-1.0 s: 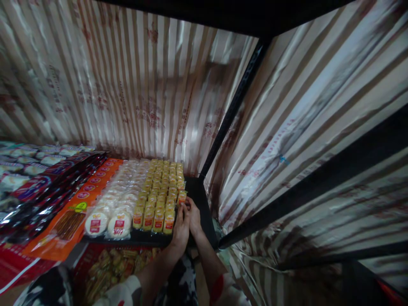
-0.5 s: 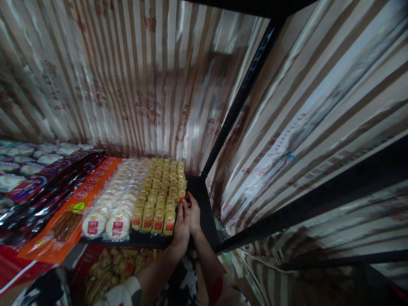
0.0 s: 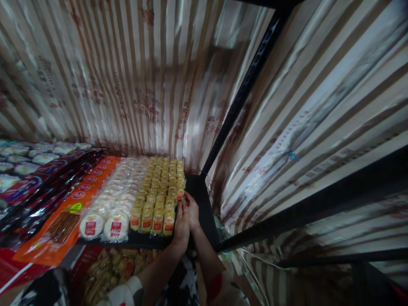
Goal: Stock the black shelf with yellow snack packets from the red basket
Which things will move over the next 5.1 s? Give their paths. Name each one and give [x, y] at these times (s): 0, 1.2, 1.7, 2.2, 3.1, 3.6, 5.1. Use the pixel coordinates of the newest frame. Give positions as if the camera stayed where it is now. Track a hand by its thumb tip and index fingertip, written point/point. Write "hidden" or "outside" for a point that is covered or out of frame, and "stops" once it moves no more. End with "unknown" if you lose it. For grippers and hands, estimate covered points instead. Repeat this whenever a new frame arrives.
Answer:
yellow snack packet with red label: hidden hidden hidden hidden [156, 272] [165, 274] [182, 207]
right hand: [183, 198]/[183, 192] [123, 279]/[120, 274] [123, 276]/[122, 268] unknown

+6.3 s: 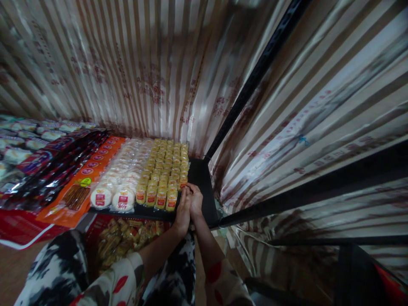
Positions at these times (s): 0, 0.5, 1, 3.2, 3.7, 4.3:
yellow snack packet with red label: hidden hidden hidden hidden [129, 249] [166, 242]
left hand: [187, 197]/[185, 189] [186, 195]/[187, 189] [186, 195]/[188, 190] [125, 249]/[122, 243] [120, 250]/[126, 243] [161, 247]/[163, 234]
right hand: [187, 188]/[184, 186] [192, 172]/[185, 168] [195, 167]/[185, 161] [129, 244]/[128, 232] [139, 257]/[133, 241] [176, 240]/[173, 230]

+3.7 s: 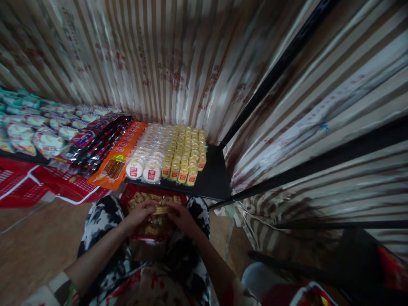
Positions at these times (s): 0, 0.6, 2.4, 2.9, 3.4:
yellow snack packet with red label: [162, 209] [194, 205] [203, 168] stops
left hand: [156, 208]/[159, 205] [192, 205]/[191, 199] [209, 179]/[205, 174] stops
right hand: [170, 215]/[165, 204] [202, 203]/[197, 198] [204, 171]/[205, 162] stops

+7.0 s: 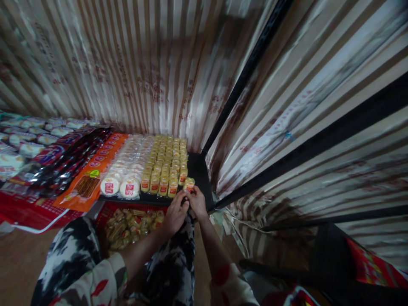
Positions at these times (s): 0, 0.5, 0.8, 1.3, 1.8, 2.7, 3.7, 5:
left hand: [186, 201]/[188, 193] [186, 202]/[185, 192] [187, 203]/[185, 192] [188, 200]/[183, 189] [188, 196]/[184, 187] [186, 193]/[184, 187] [154, 226]/[158, 221] unknown
right hand: [185, 190]/[187, 189] [185, 187]/[185, 184] [185, 186]/[187, 182] [184, 186]/[186, 179] [191, 182]/[189, 177] unknown

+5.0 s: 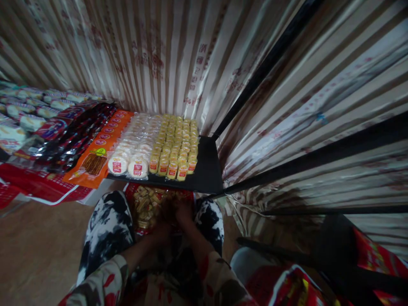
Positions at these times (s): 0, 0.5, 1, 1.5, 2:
yellow snack packet with red label: hidden hidden [179, 206] [198, 201] [207, 196]

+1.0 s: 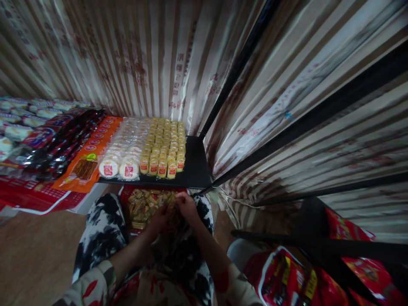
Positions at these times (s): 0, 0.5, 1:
yellow snack packet with red label: [171, 202] [187, 195] [195, 189]
left hand: [174, 209]/[174, 208] [183, 201]/[186, 191] [189, 191]/[188, 186]
right hand: [179, 199]/[175, 199] [195, 190]/[191, 191] [204, 186]/[202, 181]

